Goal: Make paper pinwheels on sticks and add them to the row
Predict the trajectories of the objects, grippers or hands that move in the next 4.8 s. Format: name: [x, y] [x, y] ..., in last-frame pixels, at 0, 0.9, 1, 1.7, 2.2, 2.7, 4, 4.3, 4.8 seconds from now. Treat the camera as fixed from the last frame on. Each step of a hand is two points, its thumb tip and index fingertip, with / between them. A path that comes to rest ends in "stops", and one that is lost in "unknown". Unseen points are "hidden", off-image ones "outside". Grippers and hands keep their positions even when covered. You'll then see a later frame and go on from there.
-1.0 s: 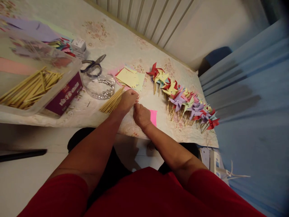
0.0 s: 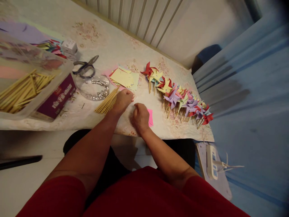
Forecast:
left hand: [132, 94]/[132, 96] [135, 97]/[135, 98] [135, 98]/[135, 99] [134, 101]/[134, 103] [147, 89]/[146, 90] [150, 85]/[146, 84] stops
right hand: [138, 108]/[134, 106] [158, 115]/[155, 112] [157, 115]/[155, 112] [159, 122]/[157, 121] stops

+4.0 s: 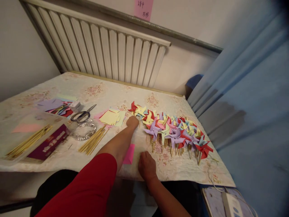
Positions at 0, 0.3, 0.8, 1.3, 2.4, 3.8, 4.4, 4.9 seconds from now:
left hand: [136, 120]/[135, 119] [136, 121]/[135, 119] [135, 121]/[134, 120] [134, 122]/[132, 121] [132, 122]/[130, 122] [123, 131]/[123, 133] [110, 154]/[112, 153] [110, 156]/[112, 155]

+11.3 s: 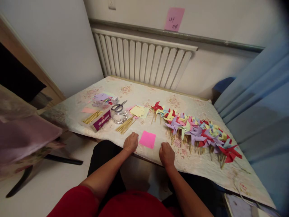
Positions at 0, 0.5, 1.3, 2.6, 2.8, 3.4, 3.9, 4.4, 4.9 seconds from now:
left hand: [136, 138]/[137, 138] [136, 138]/[138, 138] [137, 138]/[138, 137] [138, 136]/[139, 137] [138, 137]/[139, 137] [135, 135]/[136, 130] stops

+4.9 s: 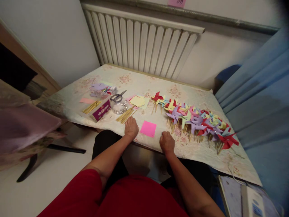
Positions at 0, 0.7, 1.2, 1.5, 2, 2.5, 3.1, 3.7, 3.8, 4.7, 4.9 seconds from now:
left hand: [135, 124]/[135, 120] [136, 124]/[136, 120] [136, 125]/[136, 120] [136, 124]/[136, 120] [136, 122]/[136, 118] [137, 123]/[136, 118] [136, 124]/[137, 120] [138, 124]/[139, 122] [138, 124]/[140, 122] [145, 125]/[147, 118] [146, 124]/[148, 117]

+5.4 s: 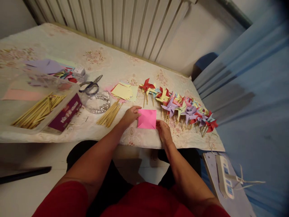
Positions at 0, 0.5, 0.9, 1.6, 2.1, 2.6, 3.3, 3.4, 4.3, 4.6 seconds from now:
left hand: [141, 115]/[142, 109] [143, 115]/[143, 110] [144, 115]/[143, 110] [143, 114]/[140, 116] [142, 113]/[140, 116] [141, 111]/[142, 114] [143, 115]/[140, 115] [143, 115]/[140, 115] [144, 118]/[144, 112] [145, 122]/[148, 109]
right hand: [161, 121]/[155, 122] [154, 121]/[153, 122] [151, 121]/[152, 122] [151, 121]/[150, 122] [150, 123]/[150, 121] [151, 122]/[150, 121] [151, 122]/[150, 121] [151, 122]/[150, 121] [152, 121]/[152, 120] [153, 120]/[153, 120]

